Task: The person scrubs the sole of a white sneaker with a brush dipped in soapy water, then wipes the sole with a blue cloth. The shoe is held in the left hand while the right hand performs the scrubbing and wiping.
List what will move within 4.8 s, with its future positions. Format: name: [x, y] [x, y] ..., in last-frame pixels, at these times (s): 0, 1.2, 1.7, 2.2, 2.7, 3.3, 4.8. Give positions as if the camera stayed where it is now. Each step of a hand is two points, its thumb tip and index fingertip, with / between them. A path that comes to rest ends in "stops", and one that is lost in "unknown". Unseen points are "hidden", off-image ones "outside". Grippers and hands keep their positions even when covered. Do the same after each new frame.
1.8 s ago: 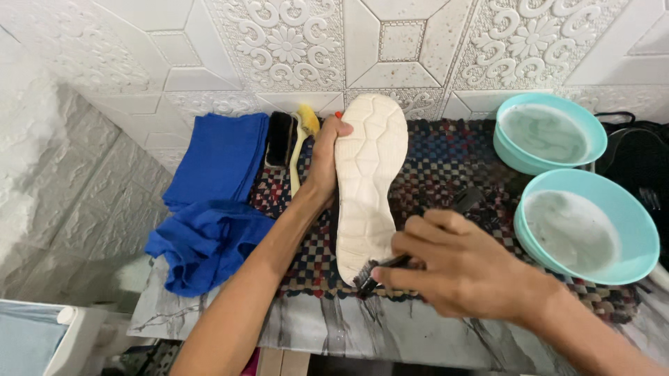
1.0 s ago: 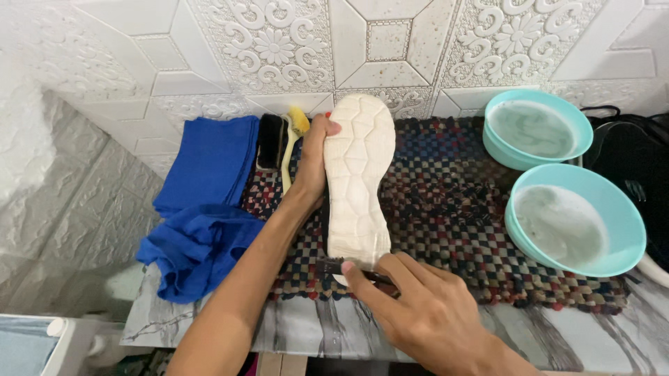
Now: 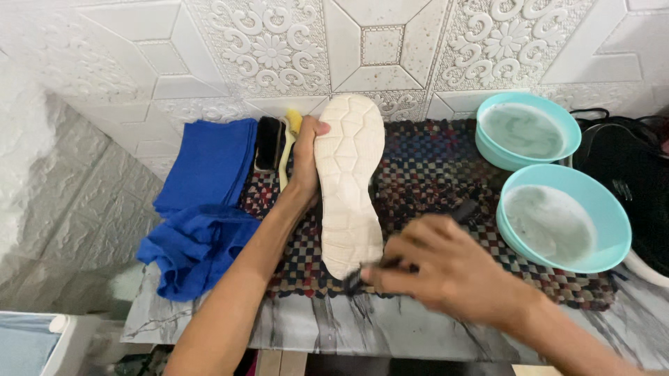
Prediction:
black sneaker with white sole: [348, 186] [351, 181] [350, 191] [354, 183] [308, 163] [273, 143] [268, 142]
thin black scrub brush: [410, 243] [386, 155] [393, 137] [396, 227] [444, 128] [393, 149] [386, 155]
left hand: [325, 130]/[321, 138] [331, 131]/[331, 140] [335, 132]/[332, 143] [337, 132]/[331, 143] [269, 104]/[289, 103] [219, 90]/[246, 83] [213, 85]/[243, 77]
right hand: [399, 259]/[376, 261] [368, 189]/[343, 200] [345, 185]/[331, 215] [384, 248]/[365, 257] [433, 132]/[430, 123] [379, 148]/[396, 150] [352, 193]/[378, 194]

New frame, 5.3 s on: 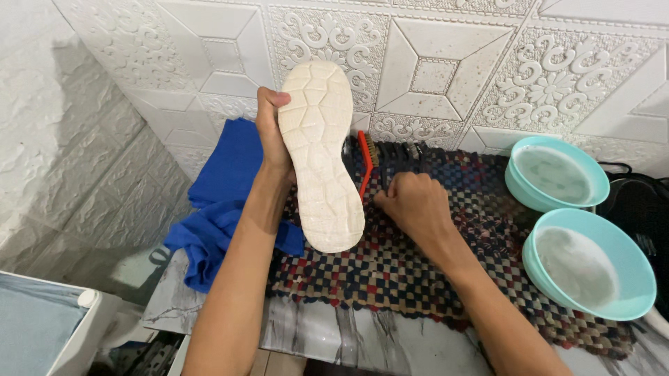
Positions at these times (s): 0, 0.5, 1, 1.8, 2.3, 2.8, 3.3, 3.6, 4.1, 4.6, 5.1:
black sneaker with white sole: [321, 157] [329, 162] [333, 164] [332, 167] [333, 166] [334, 168] [336, 170] [350, 174] [357, 176] [351, 209] [365, 202]
crumpled blue cloth: [210, 240] [210, 240] [210, 240] [210, 240] [210, 240] [210, 240] [210, 240] [210, 240] [224, 221] [418, 126] [378, 203]
left hand: [286, 95]/[311, 92] [299, 104]/[321, 101] [304, 102]/[328, 101] [302, 105]/[325, 102] [304, 105]/[329, 102] [306, 105]/[331, 102] [312, 103]/[338, 101] [324, 119]/[342, 126] [333, 120]/[338, 130] [357, 130]/[389, 134] [362, 149]/[361, 147]
right hand: [382, 202]/[398, 209] [392, 191]/[409, 201] [392, 199]/[410, 204] [409, 196]/[423, 205] [395, 201]/[409, 199] [419, 185]/[433, 176] [417, 185]/[424, 180] [344, 217]/[340, 196] [194, 276]/[190, 230] [440, 122]/[446, 90] [407, 253]/[378, 236]

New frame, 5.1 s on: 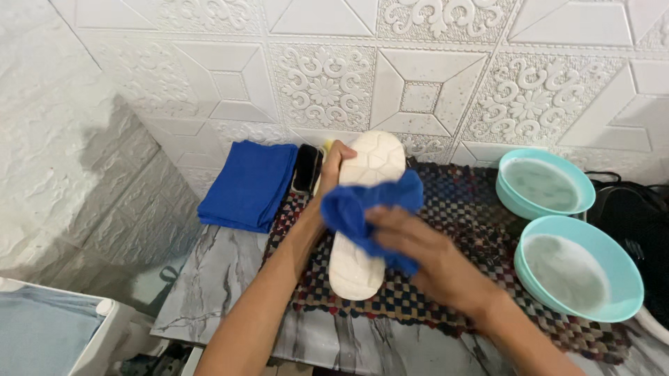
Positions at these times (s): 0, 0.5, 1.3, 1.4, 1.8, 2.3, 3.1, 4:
crumpled blue cloth: [371, 214] [461, 197] [451, 226] [358, 251] [393, 304] [365, 186] [376, 145] [338, 204]
left hand: [357, 165]/[356, 163] [355, 157]/[370, 160] [353, 154]/[349, 167] [355, 156]/[349, 168] [349, 155]/[352, 166] [345, 139]/[371, 145] [340, 152]/[354, 157] [342, 166]/[348, 176]
right hand: [398, 259]/[370, 243] [462, 193]/[461, 168] [455, 226]/[445, 195] [389, 258]/[357, 239] [414, 320]/[398, 294] [373, 218]/[351, 196] [373, 177]/[365, 155] [338, 228]/[327, 226]

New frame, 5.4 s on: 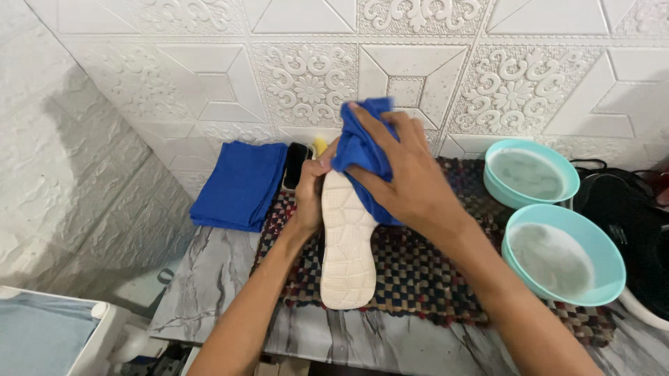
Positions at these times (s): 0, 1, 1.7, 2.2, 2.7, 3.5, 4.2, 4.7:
black sneaker with white sole: [349, 217] [339, 212] [334, 219] [337, 214] [341, 212] stops
crumpled blue cloth: [366, 155] [350, 275] [338, 282] [349, 259] [355, 268] [396, 267] [443, 228] [378, 304]
left hand: [327, 166]/[360, 144] [316, 161]/[346, 137] [306, 164]/[341, 144] [312, 158]/[334, 160] [315, 160]/[319, 169] [322, 160]/[323, 173] [319, 162]/[344, 159] [317, 161]/[345, 152]
right hand: [356, 163]/[365, 113] [359, 293]/[347, 262] [366, 310]/[335, 284] [359, 288]/[335, 261] [376, 293]/[353, 261] [393, 294]/[384, 253] [444, 252]/[452, 243] [409, 318]/[385, 276]

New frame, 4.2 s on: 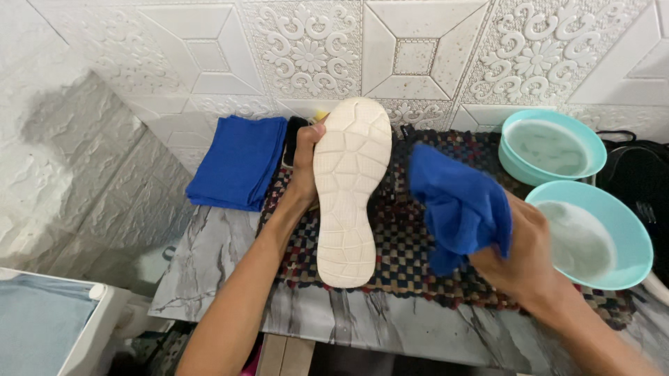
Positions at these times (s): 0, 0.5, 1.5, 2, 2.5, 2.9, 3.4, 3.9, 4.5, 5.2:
crumpled blue cloth: [458, 207] [384, 288] [382, 245] [374, 155] [362, 313] [403, 90] [358, 249] [367, 162] [329, 234] [347, 217]
left hand: [321, 135]/[348, 131] [318, 133]/[349, 123] [318, 137]/[355, 122] [321, 133]/[354, 115] [308, 139]/[347, 117] [314, 141]/[346, 126] [324, 143]/[358, 121] [306, 142]/[344, 121] [304, 141]/[343, 121] [316, 143]/[349, 125]
right hand: [458, 233]/[468, 224] [418, 305]/[393, 259] [383, 279]/[364, 232] [401, 154]/[389, 113] [378, 355]/[356, 338] [414, 140]/[417, 84] [394, 275]/[346, 227] [390, 190]/[364, 167] [336, 272]/[315, 233] [352, 253]/[337, 226]

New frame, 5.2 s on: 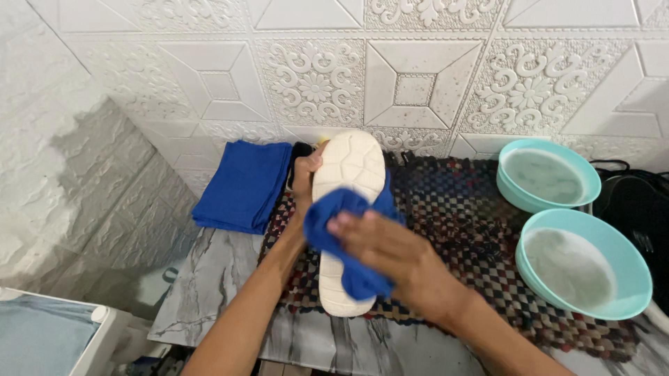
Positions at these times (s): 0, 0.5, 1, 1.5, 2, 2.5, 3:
black sneaker with white sole: [348, 219] [348, 216] [373, 202] [380, 182] [382, 167] [391, 168] [383, 177]
crumpled blue cloth: [350, 238] [356, 281] [262, 266] [268, 268] [269, 271] [263, 269] [262, 270]
left hand: [322, 165]/[353, 149] [317, 163]/[342, 159] [359, 156]/[357, 136] [362, 161]/[345, 121] [384, 190]/[389, 171] [359, 171]/[346, 116] [365, 160]/[351, 151]
right hand: [354, 273]/[341, 246] [354, 292]/[337, 264] [395, 207]/[410, 165] [386, 247]/[405, 173] [376, 244]/[398, 171] [397, 222]/[407, 167] [400, 228]/[406, 173]

